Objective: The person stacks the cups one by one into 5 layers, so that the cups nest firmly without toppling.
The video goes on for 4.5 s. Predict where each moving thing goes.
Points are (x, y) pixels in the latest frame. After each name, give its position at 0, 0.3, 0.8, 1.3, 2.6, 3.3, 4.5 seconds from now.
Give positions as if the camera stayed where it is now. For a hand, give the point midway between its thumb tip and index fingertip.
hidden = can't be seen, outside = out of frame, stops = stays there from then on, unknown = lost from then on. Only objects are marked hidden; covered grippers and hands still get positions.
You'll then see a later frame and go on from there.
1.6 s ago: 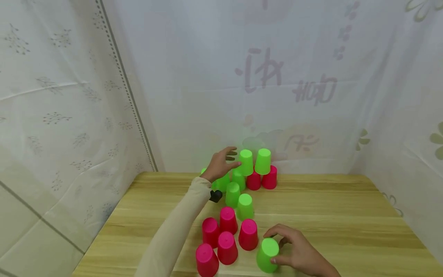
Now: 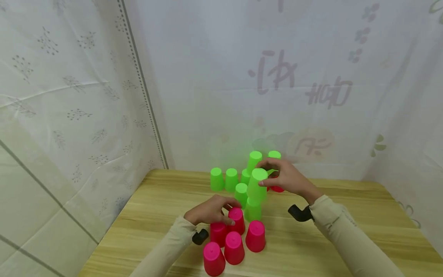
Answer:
green plastic cup: (258, 185) (251, 178) (239, 170) (234, 166) (235, 164) (233, 163) (239, 163)
pink plastic cup: (237, 221) (237, 221) (237, 221) (237, 221) (236, 221) (226, 207) (220, 162)
left hand: (233, 218) (233, 219) (234, 218) (234, 218) (233, 220) (221, 203) (215, 157)
right hand: (252, 178) (244, 172) (231, 164) (226, 159) (230, 156) (232, 154) (253, 190)

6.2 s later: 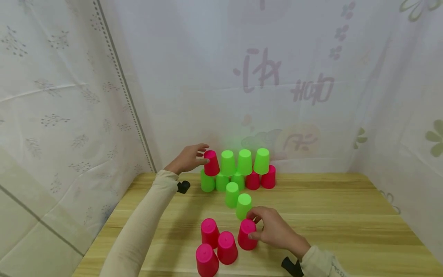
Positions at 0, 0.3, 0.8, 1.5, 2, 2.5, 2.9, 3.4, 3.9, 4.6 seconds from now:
pink plastic cup: (247, 234) (247, 234) (246, 232) (247, 211) (248, 185) (246, 165) (253, 146) stops
pink plastic cup: (210, 232) (210, 232) (210, 232) (210, 232) (210, 232) (210, 232) (209, 231) (209, 230) (209, 219) (223, 157)
left hand: (203, 155) (194, 162) (203, 205) (208, 225) (207, 228) (206, 229) (205, 230) (204, 228) (203, 214) (217, 153)
right hand: (242, 231) (240, 231) (238, 228) (240, 205) (242, 180) (241, 157) (247, 137) (249, 133) (249, 134) (257, 133)

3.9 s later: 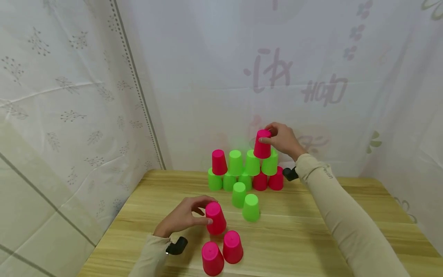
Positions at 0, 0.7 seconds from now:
pink plastic cup: (215, 218) (232, 157)
left hand: (210, 213) (226, 152)

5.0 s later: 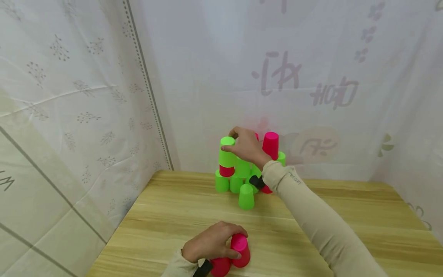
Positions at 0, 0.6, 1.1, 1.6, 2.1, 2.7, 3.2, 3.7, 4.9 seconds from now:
green plastic cup: (227, 152) (231, 148) (231, 146) (235, 144) stops
pink plastic cup: (240, 250) (240, 250) (240, 250) (240, 250) (241, 250) (234, 221) (226, 164) (231, 142) (241, 121)
left hand: (238, 250) (239, 250) (241, 249) (241, 249) (239, 250) (231, 218) (221, 161) (226, 134) (234, 110)
right hand: (219, 144) (223, 141) (225, 136) (229, 132) (230, 126) (249, 131) (255, 161) (234, 209) (210, 259)

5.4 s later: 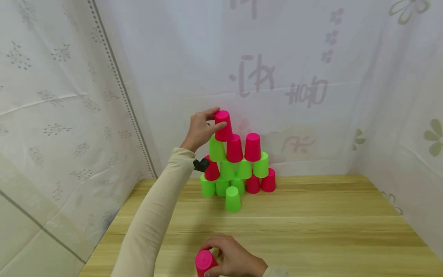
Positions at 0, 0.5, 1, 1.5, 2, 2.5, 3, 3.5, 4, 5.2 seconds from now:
pink plastic cup: (206, 264) (205, 263) (209, 258) (218, 243) (227, 233) (234, 214) (238, 185) (239, 153) (242, 127) (243, 126)
left hand: (217, 115) (216, 114) (206, 121) (194, 138) (199, 161) (216, 184) (226, 191) (228, 195) stops
right hand: (196, 267) (195, 266) (199, 257) (208, 237) (218, 227) (227, 208) (231, 180) (231, 146) (234, 119) (236, 117)

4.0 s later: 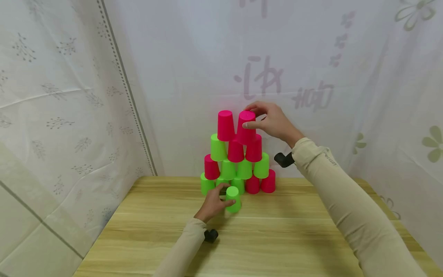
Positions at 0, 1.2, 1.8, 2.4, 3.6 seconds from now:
green plastic cup: (233, 199) (233, 199) (224, 174) (229, 130) (236, 101)
left hand: (228, 196) (228, 194) (218, 169) (224, 122) (229, 92)
right hand: (239, 119) (240, 116) (256, 117) (261, 165) (268, 184)

